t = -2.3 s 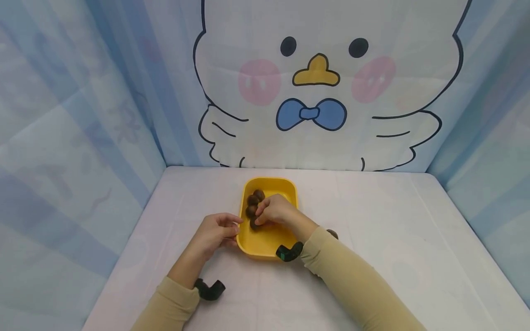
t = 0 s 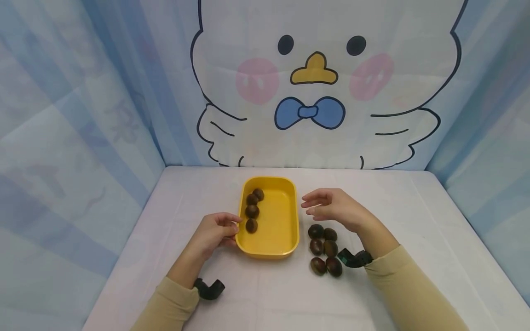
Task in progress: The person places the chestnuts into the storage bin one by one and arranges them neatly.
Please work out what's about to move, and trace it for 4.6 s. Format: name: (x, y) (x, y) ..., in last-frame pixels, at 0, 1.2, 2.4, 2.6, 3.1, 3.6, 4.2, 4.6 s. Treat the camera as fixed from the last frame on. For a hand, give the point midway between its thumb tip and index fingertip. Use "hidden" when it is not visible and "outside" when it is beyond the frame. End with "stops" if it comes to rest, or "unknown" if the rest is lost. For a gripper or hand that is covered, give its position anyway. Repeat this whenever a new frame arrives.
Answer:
dark brown chestnut: (316, 232) (315, 231) (304, 218) (295, 217) (271, 216) (255, 224) (253, 238) (252, 238)
right hand: (306, 205) (315, 225) (305, 217) (295, 216) (272, 215) (257, 222) (254, 236) (255, 236)

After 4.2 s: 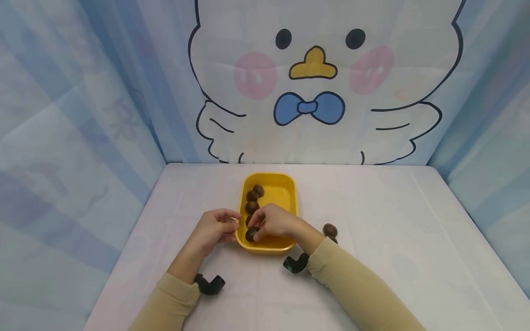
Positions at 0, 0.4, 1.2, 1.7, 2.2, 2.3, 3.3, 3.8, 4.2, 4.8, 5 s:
right hand: (254, 232) (254, 233) (260, 221) (277, 209) (296, 206) (302, 207) (334, 218) (333, 226) stops

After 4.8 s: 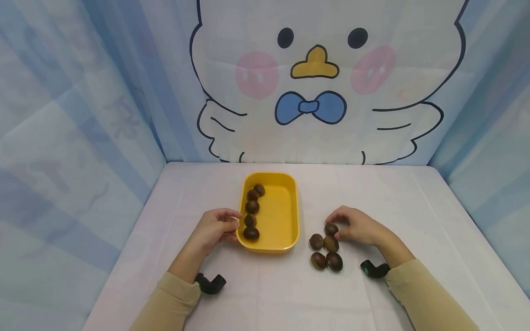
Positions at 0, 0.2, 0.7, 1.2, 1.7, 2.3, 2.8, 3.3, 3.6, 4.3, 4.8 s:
brown chestnut: (331, 229) (334, 224) (333, 215) (319, 200) (294, 185) (268, 178) (265, 187) (264, 191) (265, 192) (266, 191) (268, 194)
right hand: (331, 228) (333, 225) (333, 215) (319, 200) (295, 186) (270, 179) (268, 189) (269, 190) (268, 190) (268, 189) (269, 185)

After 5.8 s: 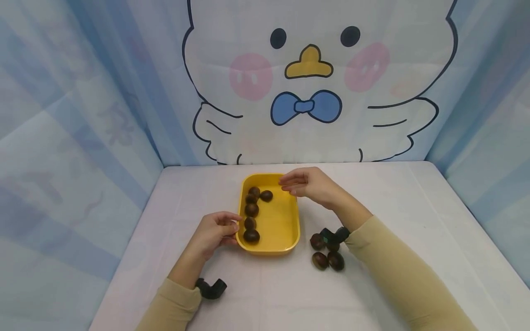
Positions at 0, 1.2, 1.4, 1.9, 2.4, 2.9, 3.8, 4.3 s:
olive-brown chestnut: (333, 246) (333, 246) (333, 246) (331, 243) (334, 244) (337, 242) (317, 215) (292, 195)
right hand: (286, 187) (333, 228) (334, 232) (333, 241) (333, 243) (336, 242) (317, 214) (292, 195)

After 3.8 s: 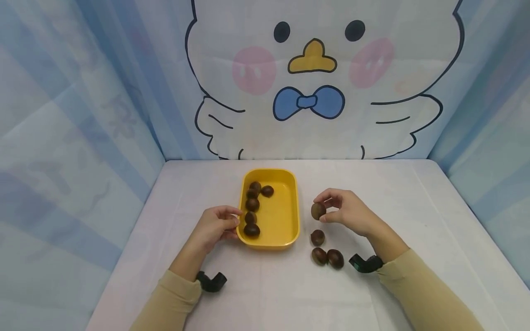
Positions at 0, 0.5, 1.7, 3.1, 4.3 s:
olive-brown chestnut: (318, 211) (293, 190) (265, 193) stops
right hand: (318, 210) (293, 191) (266, 194) (269, 187) (304, 186)

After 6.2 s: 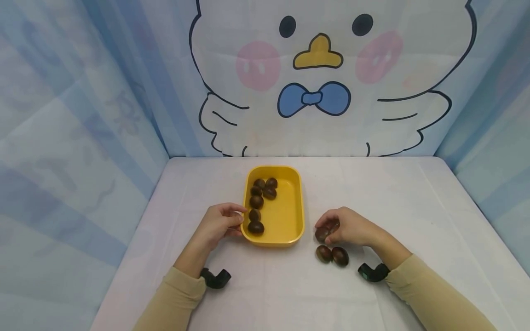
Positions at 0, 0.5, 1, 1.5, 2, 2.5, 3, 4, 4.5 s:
reddish-brown chestnut: (322, 234) (319, 217) (295, 201) (272, 196) (269, 198) (270, 203) stops
right hand: (321, 234) (318, 217) (294, 202) (273, 198) (270, 201) (271, 204) (271, 204) (277, 195) (288, 198)

